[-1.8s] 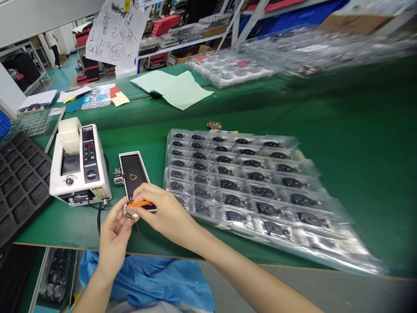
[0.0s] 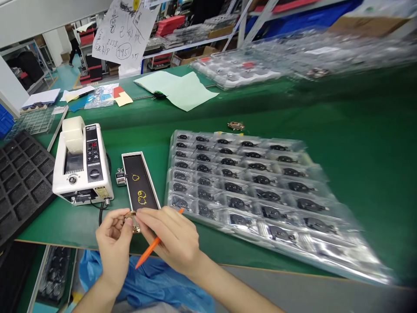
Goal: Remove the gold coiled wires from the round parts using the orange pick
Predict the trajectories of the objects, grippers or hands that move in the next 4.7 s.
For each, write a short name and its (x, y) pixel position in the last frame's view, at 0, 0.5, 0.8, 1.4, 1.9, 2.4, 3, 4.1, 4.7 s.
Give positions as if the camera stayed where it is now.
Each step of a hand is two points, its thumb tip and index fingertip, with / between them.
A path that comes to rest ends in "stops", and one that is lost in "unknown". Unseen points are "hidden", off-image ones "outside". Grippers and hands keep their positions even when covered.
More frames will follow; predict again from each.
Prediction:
orange plastic pick: (158, 239) (160, 246) (159, 245) (175, 225) (162, 238) (173, 227) (183, 234) (183, 222) (182, 226)
round rose-gold watch case: (132, 224) (131, 225) (129, 225) (130, 227) (132, 231) (137, 224) (142, 224) hidden (174, 236)
left hand: (133, 216)/(129, 213) (135, 225)/(140, 214) (135, 223)/(142, 213) (136, 217)/(133, 216) (145, 230)/(138, 222) (136, 217)/(137, 222) (86, 207)/(97, 204) (150, 227)/(145, 247) (147, 224)/(144, 244)
right hand: (142, 219)/(134, 217) (144, 229)/(134, 224) (145, 233)/(131, 229) (147, 211)/(144, 219) (142, 229)/(161, 243) (149, 215)/(162, 239) (155, 223)/(159, 238) (166, 225)/(162, 237) (164, 225)/(162, 237)

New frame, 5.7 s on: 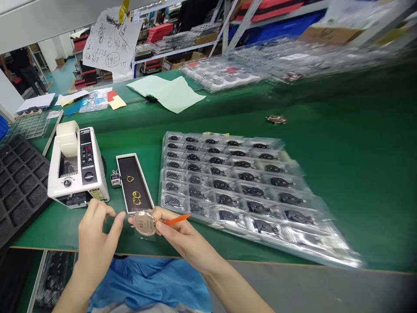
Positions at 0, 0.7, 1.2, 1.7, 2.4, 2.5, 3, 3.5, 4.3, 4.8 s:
orange plastic pick: (175, 221) (137, 156) (138, 130) (186, 192) (186, 245) (183, 246) (197, 250) (160, 251) (158, 246) (148, 226)
round rose-gold watch case: (145, 223) (117, 160) (144, 131) stops
round rose-gold watch case: hidden hidden hidden (18, 198) (125, 215) (126, 216) (126, 211) (127, 210) (126, 221) (131, 223)
gold coiled wire ring: hidden hidden hidden hidden (122, 216) (125, 216) (125, 212) (126, 211) (126, 219) (130, 206)
left hand: (120, 214)/(118, 222) (14, 216)/(21, 211) unknown
right hand: (155, 218)/(154, 231) (129, 159)/(131, 166) (131, 134)/(131, 136) (176, 177)/(164, 205) (159, 235)/(146, 238) (157, 234)/(145, 238) (163, 235)/(148, 231) (143, 232)/(124, 226) (143, 224)/(136, 227) (139, 216)/(136, 222)

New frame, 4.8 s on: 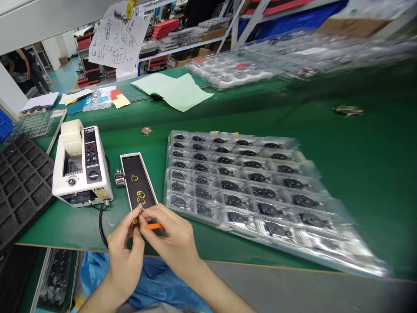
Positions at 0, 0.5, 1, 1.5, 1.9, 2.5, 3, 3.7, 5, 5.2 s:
orange plastic pick: (154, 226) (149, 198) (192, 138) (186, 142) (165, 215) (161, 212) (149, 209) (143, 209) (147, 232) (160, 245)
round rose-gold watch case: (136, 223) (121, 214) (120, 217) (119, 216) (130, 213) (130, 205) (131, 212) (129, 211) (127, 216) (127, 220)
gold coiled wire ring: (135, 206) (137, 196) stops
left hand: (136, 226)/(140, 208) (127, 213)/(121, 205) (122, 216)/(118, 205) (116, 219)/(115, 204) (125, 216)/(124, 200) (133, 216)/(133, 212) (129, 218)/(126, 199) (131, 217)/(127, 200) (133, 214)/(131, 219) (131, 215)/(122, 222)
right hand: (144, 215)/(141, 222) (145, 201)/(148, 210) (190, 140)/(185, 142) (182, 144)/(182, 149) (150, 206)/(142, 212) (139, 210)/(139, 219) (138, 206)/(133, 215) (139, 205)/(133, 212) (138, 217)/(129, 220) (142, 229)/(130, 226)

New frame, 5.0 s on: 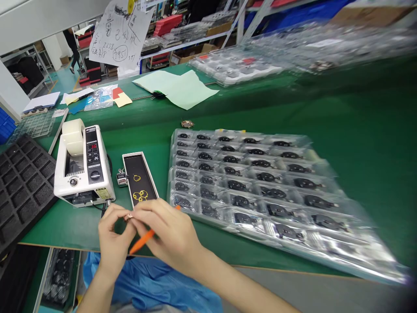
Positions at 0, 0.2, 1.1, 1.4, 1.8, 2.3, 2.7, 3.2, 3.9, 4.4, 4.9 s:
orange plastic pick: (150, 234) (163, 248) (159, 245) (160, 245) (158, 245) (177, 247) (166, 260) (162, 250) (159, 224) (154, 225) (179, 232)
round rose-gold watch case: (130, 217) (129, 221) (129, 227) (130, 228) (129, 228) (132, 230) (130, 238) (131, 234) (134, 225) (131, 219) (147, 231)
left hand: (136, 215)/(134, 220) (134, 216)/(124, 223) (136, 228)/(136, 217) (135, 228)/(138, 217) (132, 228)/(137, 217) (132, 224)/(128, 227) (139, 237)/(130, 241) (139, 229)/(131, 239) (130, 233)/(134, 218) (123, 229)/(120, 218) (90, 203)/(93, 209)
right hand: (140, 218)/(132, 222) (145, 231)/(133, 228) (140, 228)/(131, 225) (142, 233)/(131, 229) (140, 228)/(134, 226) (149, 221)/(146, 217) (146, 233)/(157, 251) (140, 234)/(155, 248) (129, 226)/(144, 239) (127, 224)/(141, 234) (152, 233)/(161, 243)

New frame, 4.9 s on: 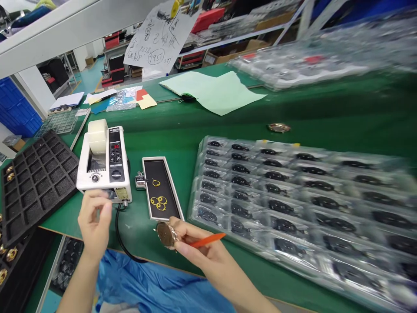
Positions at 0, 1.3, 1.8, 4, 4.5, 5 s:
orange plastic pick: (204, 242) (195, 227) (193, 227) hidden (200, 258) (195, 264)
round rose-gold watch case: (166, 235) (173, 231) (169, 228) (164, 142) stops
round gold watch case: hidden hidden hidden (113, 223) (135, 223) (142, 223)
left hand: (109, 198)/(111, 204) (165, 231)/(160, 247) (155, 227)/(145, 237) (110, 222)/(117, 211) (127, 222)/(134, 207) (134, 220)/(139, 204)
right hand: (173, 237)/(180, 250) (180, 234)/(179, 241) (178, 232)/(178, 239) unknown

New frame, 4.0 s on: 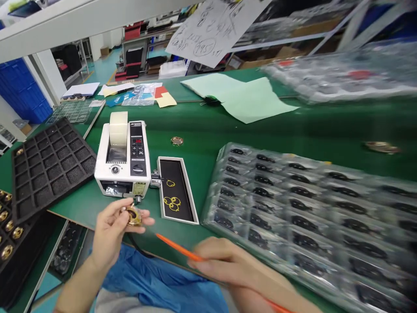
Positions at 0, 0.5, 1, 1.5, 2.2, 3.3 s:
orange plastic pick: hidden (233, 262) (226, 268) (230, 252) (288, 275) (190, 246)
round gold watch case: (133, 216) (156, 219) (164, 219) (164, 216) (159, 227) (170, 229)
left hand: (131, 214)/(136, 204) (147, 217)/(155, 202) (155, 215)/(161, 200) (160, 218)/(156, 195) (171, 224)/(165, 219) (166, 234)/(176, 217)

